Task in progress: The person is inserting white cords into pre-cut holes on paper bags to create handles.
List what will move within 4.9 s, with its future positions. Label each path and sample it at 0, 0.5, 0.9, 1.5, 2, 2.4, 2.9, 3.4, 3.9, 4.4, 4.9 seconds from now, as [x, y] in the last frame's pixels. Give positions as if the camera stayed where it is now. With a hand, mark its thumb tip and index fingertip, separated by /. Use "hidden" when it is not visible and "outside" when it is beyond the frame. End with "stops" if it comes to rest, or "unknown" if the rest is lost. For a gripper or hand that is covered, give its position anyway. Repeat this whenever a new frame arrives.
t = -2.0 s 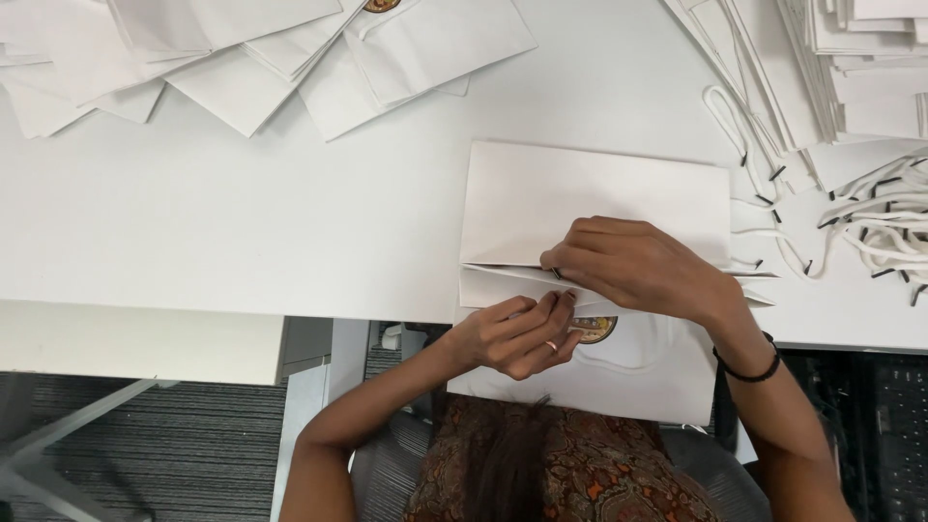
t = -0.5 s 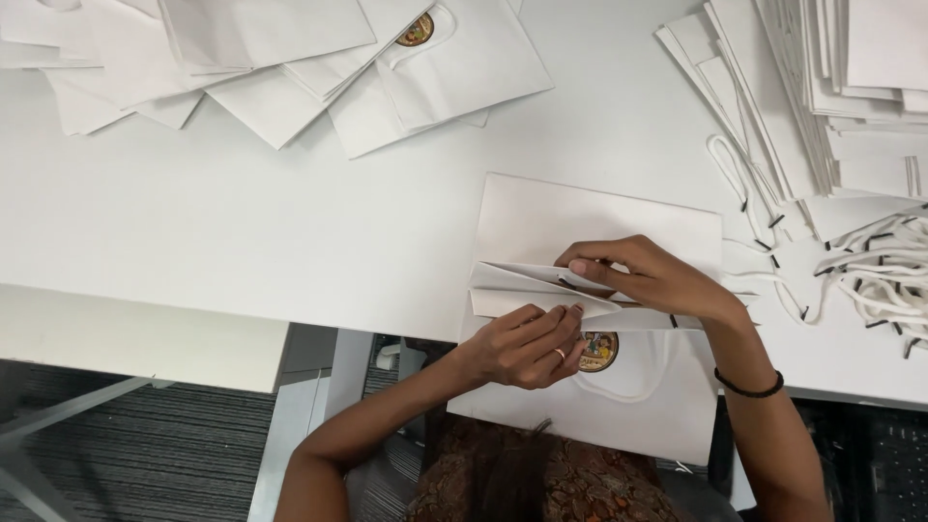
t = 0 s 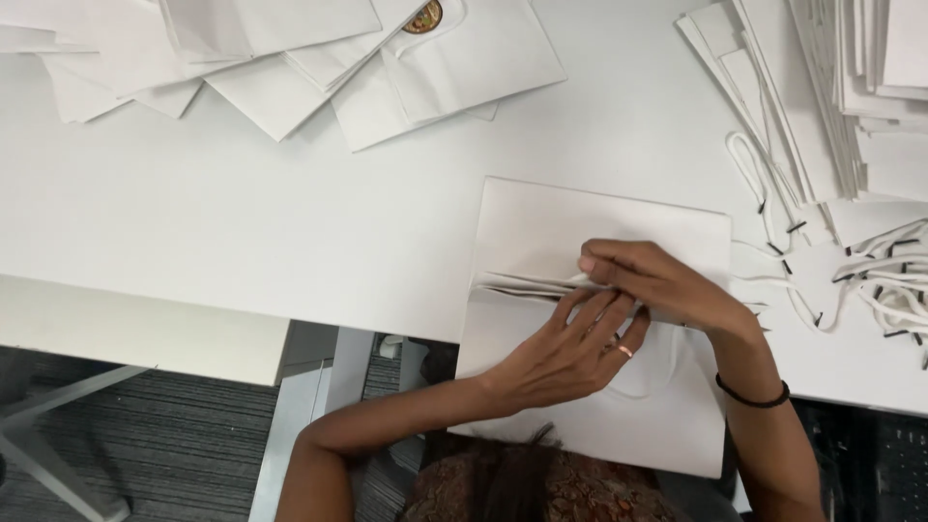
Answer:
white cord with black tips: [740, 286] [772, 235] [739, 248] [675, 274] [665, 274] [641, 278] [629, 284] [659, 251] [642, 252] [640, 249] [642, 260]
left hand: [620, 342]/[630, 310] [603, 335]/[636, 303] [605, 332]/[637, 305] [606, 345]/[633, 317] [606, 350]/[631, 322] [607, 353]/[625, 329] [606, 351]/[623, 329] [616, 363]/[609, 352] [616, 355]/[618, 346] stops
right hand: [583, 262]/[612, 292] outside/[926, 267] unknown

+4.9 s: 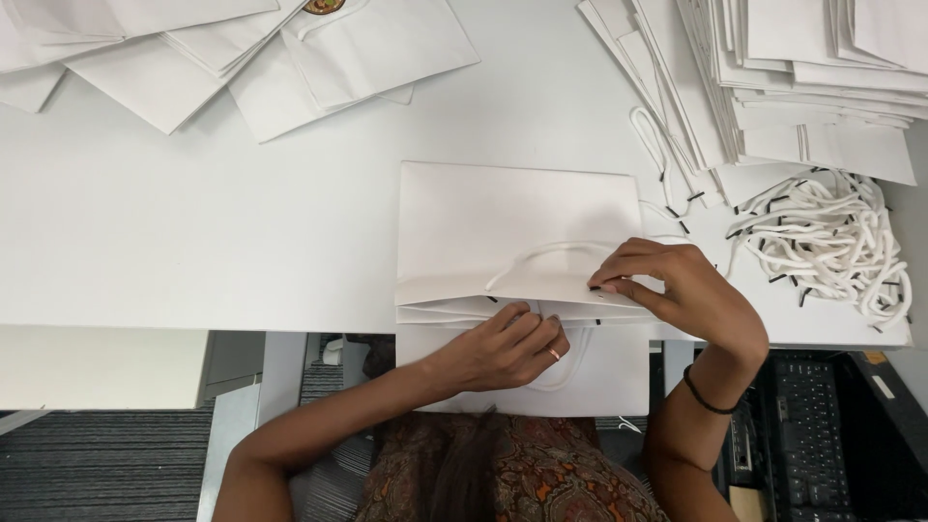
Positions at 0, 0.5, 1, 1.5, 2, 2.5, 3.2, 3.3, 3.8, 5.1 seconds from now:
white paper bag with round logo: [522, 293] [525, 294] [530, 291] [538, 292] [537, 292] [536, 294] [537, 286] [539, 285] [535, 304] outside
white cord with black tips: [566, 245] [567, 253] [561, 254] [565, 255] [562, 255] [557, 248] [559, 264] [564, 270] [594, 200] hidden
left hand: [550, 344]/[549, 332] [549, 342]/[549, 333] [549, 340]/[552, 328] [551, 338]/[553, 327] [552, 337]/[552, 327] [552, 336]/[552, 327] [553, 330]/[558, 320] [552, 326]/[568, 315] [426, 224]/[392, 234] [492, 279]/[493, 260]
right hand: [608, 292]/[594, 280] [619, 292]/[601, 285] [622, 312]/[601, 284] [638, 330]/[594, 304] [626, 322]/[602, 296] [606, 302]/[610, 288] [659, 278]/[661, 269] [663, 268]/[673, 264] [685, 257]/[695, 234] [775, 144]/[801, 114]

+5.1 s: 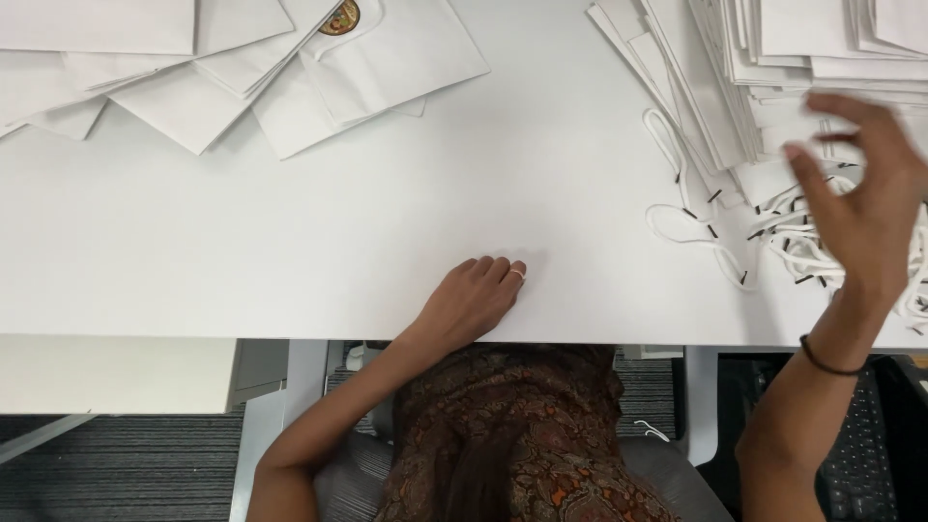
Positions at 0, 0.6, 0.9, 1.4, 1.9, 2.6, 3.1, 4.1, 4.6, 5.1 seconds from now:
white paper bag with round logo: [848, 26] [797, 68] [636, 154] [493, 224] [554, 273] [544, 287] [538, 282] [541, 284] [539, 264] [537, 267]
white cord with black tips: [674, 238] [674, 238] [677, 243] [679, 248] [697, 261] [628, 302] [615, 300] [617, 296] [612, 304] [602, 311]
left hand: [508, 283]/[509, 265] [518, 276]/[507, 263] [451, 250]/[431, 215] [501, 250]/[462, 196] [518, 268]/[508, 217] [484, 259]/[489, 252] [484, 283]/[498, 265] [481, 250]/[490, 247] [481, 272]/[495, 260] [489, 296]/[503, 281]
right hand: [793, 146]/[818, 115] [789, 114]/[792, 96] [605, 262]/[593, 233] [728, 212]/[739, 201] [737, 192]/[738, 180] [518, 275]/[518, 263] [501, 278]/[515, 264] [509, 268]/[511, 251] [502, 279]/[518, 273] [498, 298]/[508, 295]

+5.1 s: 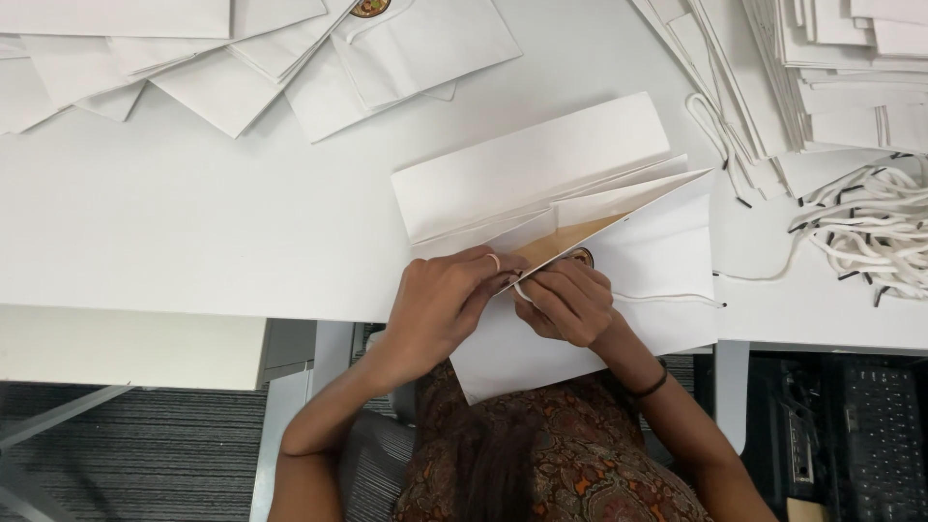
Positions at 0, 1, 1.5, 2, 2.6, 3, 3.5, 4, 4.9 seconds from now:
white paper bag with round logo: [558, 249] [553, 260] [562, 273] [563, 274] [556, 274] [557, 274] [564, 275] stops
white cord with black tips: [624, 297] [688, 328] [716, 365] [687, 345] [612, 292] [614, 297] [631, 329] [628, 336] [627, 339]
left hand: [507, 279]/[521, 264] [504, 245]/[504, 236] [537, 269]/[503, 271] [532, 262]/[503, 265] [527, 260]/[501, 267] [531, 263]/[504, 270] [551, 318]/[523, 322] [551, 318]/[524, 322] [551, 309]/[514, 319]
right hand: [515, 282]/[525, 279] [835, 396]/[828, 395] [900, 420]/[905, 423] unknown

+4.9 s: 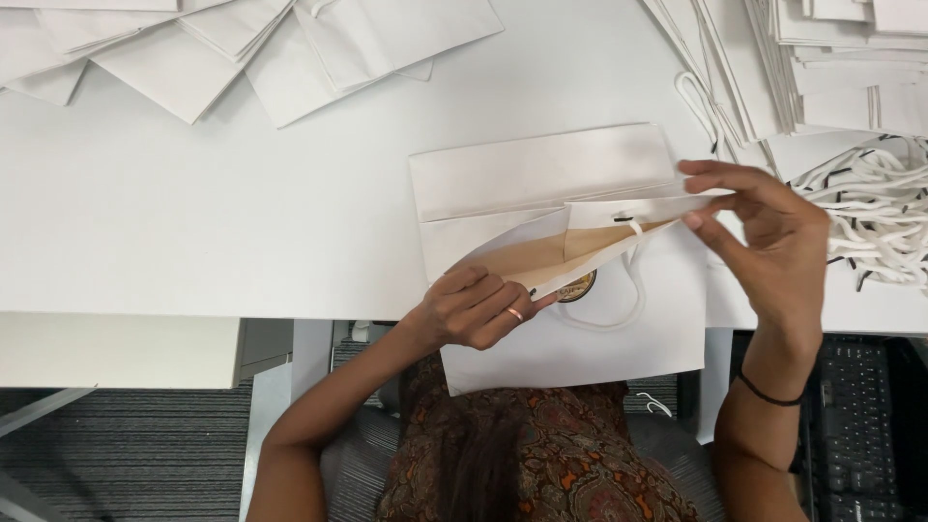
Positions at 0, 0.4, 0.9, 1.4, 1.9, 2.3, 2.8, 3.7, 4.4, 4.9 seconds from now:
white paper bag with round logo: [560, 261] [564, 263] [543, 257] [552, 257] [599, 260] [598, 267] [595, 269] [590, 270] [565, 263] [559, 270]
white cord with black tips: [624, 320] [619, 317] [591, 295] [597, 305] [607, 357] [608, 364] [604, 364] [606, 367] [589, 348] [582, 360]
white cord with black tips: [777, 256] [777, 256] [777, 256] [716, 240] hidden [652, 255] [634, 277] [663, 285] [709, 252] [763, 231]
left hand: [545, 292]/[508, 304] [544, 283]/[509, 292] [495, 227]/[471, 214] [514, 247]/[490, 240] [553, 351]/[543, 334] [552, 349]/[546, 334] [552, 346]/[543, 335] [549, 340]/[548, 320] [528, 322]/[517, 297] [557, 293]/[593, 264]
right hand: [685, 215]/[696, 189] [626, 259]/[632, 268] [713, 265]/[715, 244] [699, 268]/[697, 256] [683, 225]/[675, 216] [584, 281]/[567, 276] [587, 295]/[568, 282] [576, 290]/[552, 267] outside/[899, 262] [886, 174]/[863, 206]

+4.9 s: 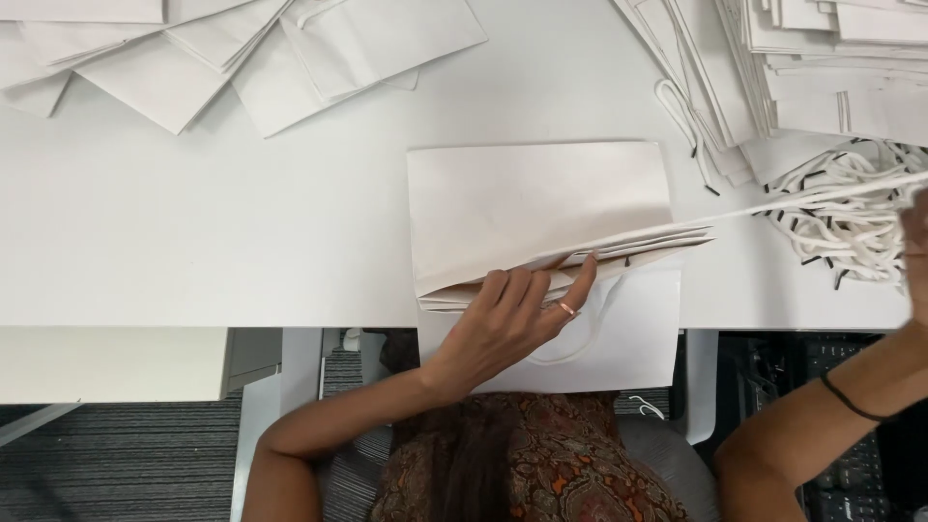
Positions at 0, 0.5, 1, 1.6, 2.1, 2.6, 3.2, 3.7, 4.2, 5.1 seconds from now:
white paper bag with round logo: [548, 268] [548, 269] [542, 267] [538, 269] [539, 269] [543, 270] [547, 278] [549, 288] [547, 283] [548, 279]
white cord with black tips: [573, 357] [577, 367] [576, 368] [573, 371] [573, 370] [576, 373] [573, 385] [571, 383] [565, 382] [557, 328]
white cord with black tips: [732, 216] [594, 201] [590, 205] [581, 208] [578, 211] [581, 214] [579, 219] [582, 222] [569, 218] [568, 214]
left hand: [547, 291]/[582, 261] [537, 306]/[558, 276] [546, 306]/[578, 278] [548, 308]/[577, 289] [550, 308]/[576, 290] [553, 303]/[577, 288] [553, 308]/[575, 291] [560, 314]/[577, 289] [558, 306]/[580, 282] [483, 264]/[469, 210]
right hand: [864, 166]/[843, 198] [657, 206]/[659, 198] [632, 231]/[632, 224] [627, 243]/[625, 236] [637, 254]/[626, 246] [641, 277]/[626, 260] [633, 283]/[626, 269] [628, 271]/[623, 252] [631, 249]/[626, 219] [747, 240]/[777, 209]

